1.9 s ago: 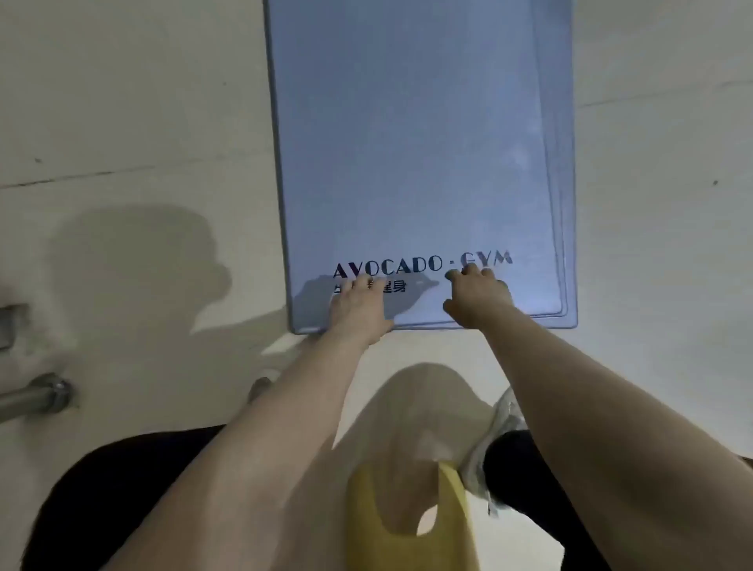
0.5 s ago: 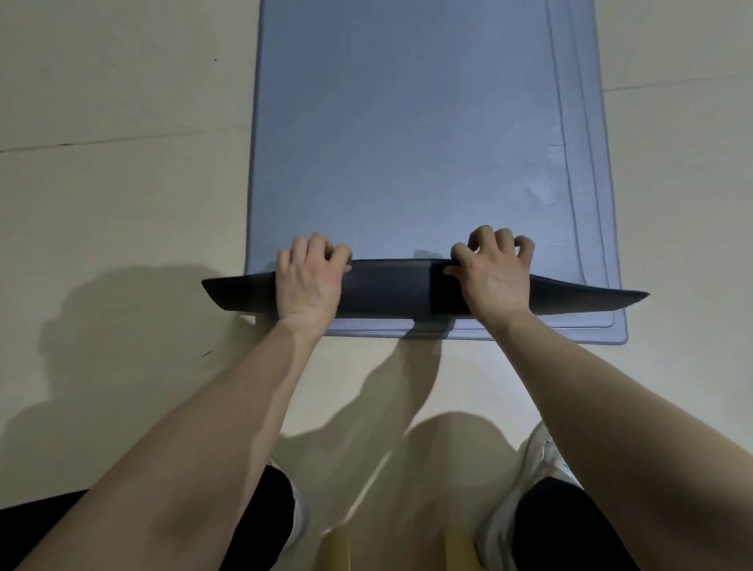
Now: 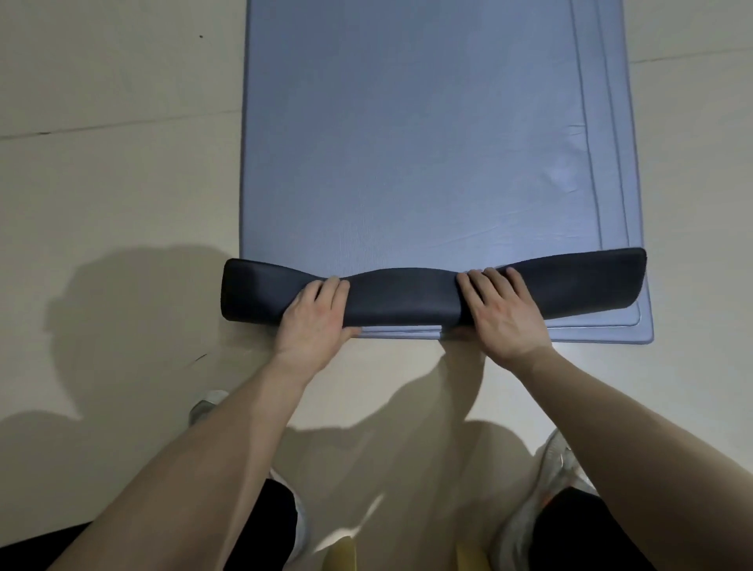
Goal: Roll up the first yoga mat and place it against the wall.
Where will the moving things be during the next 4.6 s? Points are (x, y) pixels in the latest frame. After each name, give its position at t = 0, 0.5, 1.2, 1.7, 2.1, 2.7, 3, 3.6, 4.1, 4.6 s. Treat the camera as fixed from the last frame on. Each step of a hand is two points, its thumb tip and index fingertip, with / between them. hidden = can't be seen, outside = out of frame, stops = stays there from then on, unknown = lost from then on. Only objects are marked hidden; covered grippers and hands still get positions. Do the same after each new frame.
blue-grey yoga mat with black underside: (421, 182) (417, 169) (415, 149) (413, 157) (415, 135) (413, 133) (417, 155) (418, 134) (420, 109) (427, 154)
left hand: (355, 339)/(334, 290) (355, 265)/(336, 264) (374, 284)/(359, 221) (370, 312)/(362, 263) (355, 213)/(351, 196) (354, 288)/(361, 221) (364, 307)/(368, 247) (370, 201)/(357, 176) (377, 229)/(371, 150) (372, 319)/(367, 236)
right hand: (472, 311)/(473, 276) (449, 272)/(480, 279) (434, 281)/(455, 227) (471, 321)/(459, 257) (463, 283)/(460, 201) (454, 287)/(450, 219) (464, 332)/(469, 250) (451, 259)/(471, 193) (460, 243)/(469, 150) (461, 318)/(463, 237)

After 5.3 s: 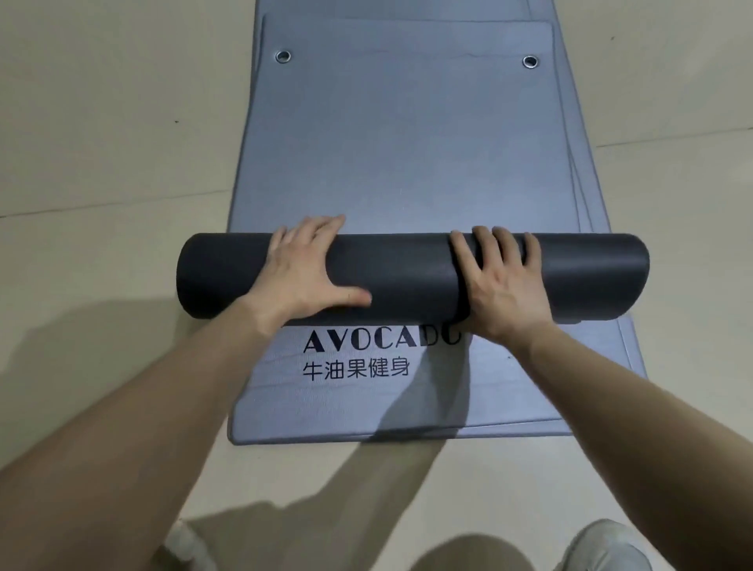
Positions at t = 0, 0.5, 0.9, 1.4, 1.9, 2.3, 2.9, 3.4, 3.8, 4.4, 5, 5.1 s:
blue-grey yoga mat with black underside: (408, 200) (409, 273) (408, 262) (411, 233) (415, 329) (414, 300) (418, 351) (419, 308) (418, 273) (192, 396) (31, 388) (42, 385)
left hand: (370, 292)/(343, 222) (359, 432)/(344, 324) (355, 369)/(341, 275) (360, 333)/(353, 233) (364, 435)/(365, 335) (365, 389)/(346, 284) (362, 435)/(356, 334) (384, 365)/(349, 258) (378, 321)/(368, 225) (143, 372)/(113, 349) (62, 399)/outside (67, 399)/outside
right hand: (460, 333)/(464, 238) (467, 420)/(450, 321) (457, 397)/(468, 298) (438, 323)/(445, 241) (470, 476)/(465, 344) (462, 401)/(461, 289) (462, 436)/(454, 330) (458, 397)/(455, 274) (459, 330)/(446, 228) (149, 452)/(233, 363) (11, 330)/(19, 310) outside

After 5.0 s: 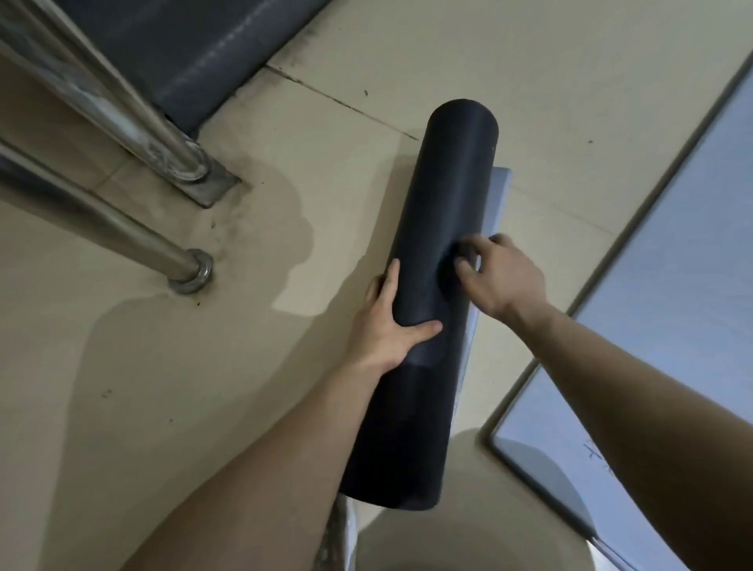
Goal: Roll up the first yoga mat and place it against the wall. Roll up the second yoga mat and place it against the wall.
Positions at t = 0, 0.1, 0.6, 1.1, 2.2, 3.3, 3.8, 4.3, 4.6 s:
blue-grey yoga mat with black underside: (427, 300) (428, 303) (432, 276) (427, 253) (414, 294) (327, 273) stops
blue-grey yoga mat with black underside: (671, 330) (671, 330) (671, 330) (671, 330) (671, 330) (671, 330) (671, 330) outside outside
left hand: (441, 325)/(393, 258) (442, 326)/(390, 267) (400, 310)/(365, 316) (373, 324)/(346, 326) (397, 267)/(364, 269) (408, 287)/(389, 259) outside/(658, 525) (636, 561)/(650, 521) (697, 551)/(674, 536)
right hand: (460, 258)/(457, 241) (440, 235)/(438, 208) (402, 246)/(401, 234) (383, 298)/(366, 273) (403, 169)/(391, 153) (407, 313)/(439, 281) outside outside outside

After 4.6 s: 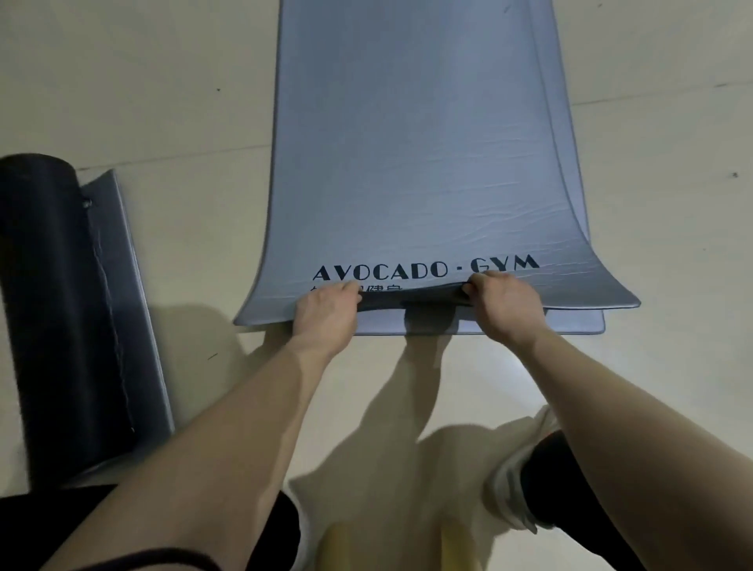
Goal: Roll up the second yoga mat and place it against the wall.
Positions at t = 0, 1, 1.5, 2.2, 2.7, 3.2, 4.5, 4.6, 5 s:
blue-grey yoga mat with black underside: (418, 171) (411, 189) (412, 188) (410, 172) (407, 172) (409, 151) (405, 163) (404, 162) (406, 151)
left hand: (351, 291)/(349, 294) (360, 293)/(343, 285) (379, 284)/(370, 252) (374, 295)/(371, 268) (387, 260)/(362, 226) (362, 254)/(358, 193) (380, 280)/(354, 233) (391, 291)/(357, 230) (367, 254)/(361, 187)
right hand: (471, 279)/(478, 292) (446, 296)/(468, 290) (441, 261)/(456, 247) (428, 291)/(436, 266) (432, 279)/(450, 231) (456, 254)/(433, 212) (438, 295)/(429, 233) (438, 285)/(439, 217) (443, 252)/(448, 189)

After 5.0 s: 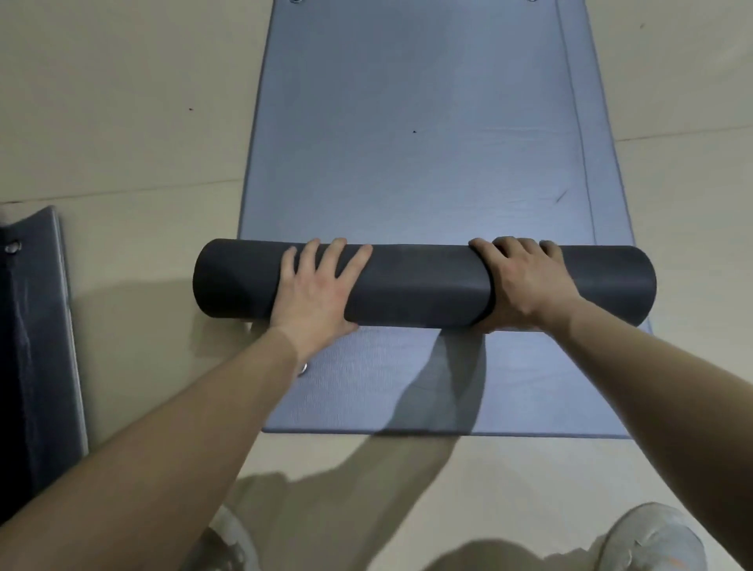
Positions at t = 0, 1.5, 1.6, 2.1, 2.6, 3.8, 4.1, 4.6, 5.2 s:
blue-grey yoga mat with black underside: (418, 194) (406, 270) (406, 276) (406, 239) (398, 247) (398, 226) (394, 321) (280, 331) (125, 337)
left hand: (367, 329)/(361, 244) (353, 425)/(358, 328) (351, 433)/(359, 338) (363, 336)/(326, 251) (355, 332)/(346, 245) (355, 266)/(347, 172) (338, 370)/(343, 271) (244, 337)/(181, 301) (80, 330)/(8, 306)
right hand: (467, 333)/(472, 247) (477, 420)/(457, 319) (477, 448)/(473, 327) (475, 378)/(489, 273) (474, 327)/(457, 234) (446, 283)/(443, 181) (453, 380)/(438, 280) (253, 412)/(314, 339) (28, 412)/(124, 316)

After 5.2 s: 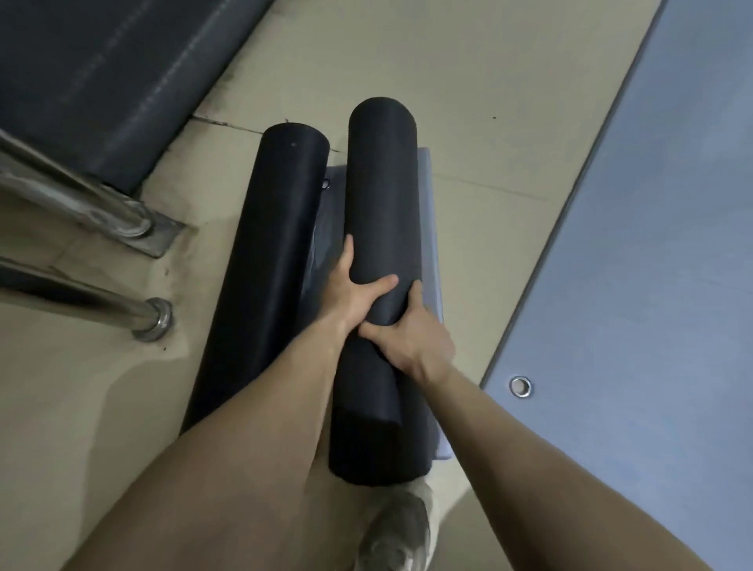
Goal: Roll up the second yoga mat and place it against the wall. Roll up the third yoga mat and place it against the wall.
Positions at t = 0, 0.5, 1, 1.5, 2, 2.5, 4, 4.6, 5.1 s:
blue-grey yoga mat with black underside: (384, 288) (333, 289) stops
blue-grey yoga mat with black underside: (653, 306) (653, 306) (653, 306) (653, 306) outside outside outside outside outside
left hand: (397, 277)/(351, 235) (317, 288)/(282, 251) (417, 346)/(402, 298) (597, 519)/(634, 453) (680, 420)/(675, 402) (615, 462)/(622, 404) (675, 430)/(677, 375) (674, 434)/(676, 340) (637, 428)/(663, 369)
right hand: (353, 324)/(418, 278) (277, 332)/(346, 288) (493, 372)/(513, 338) outside outside outside outside outside outside

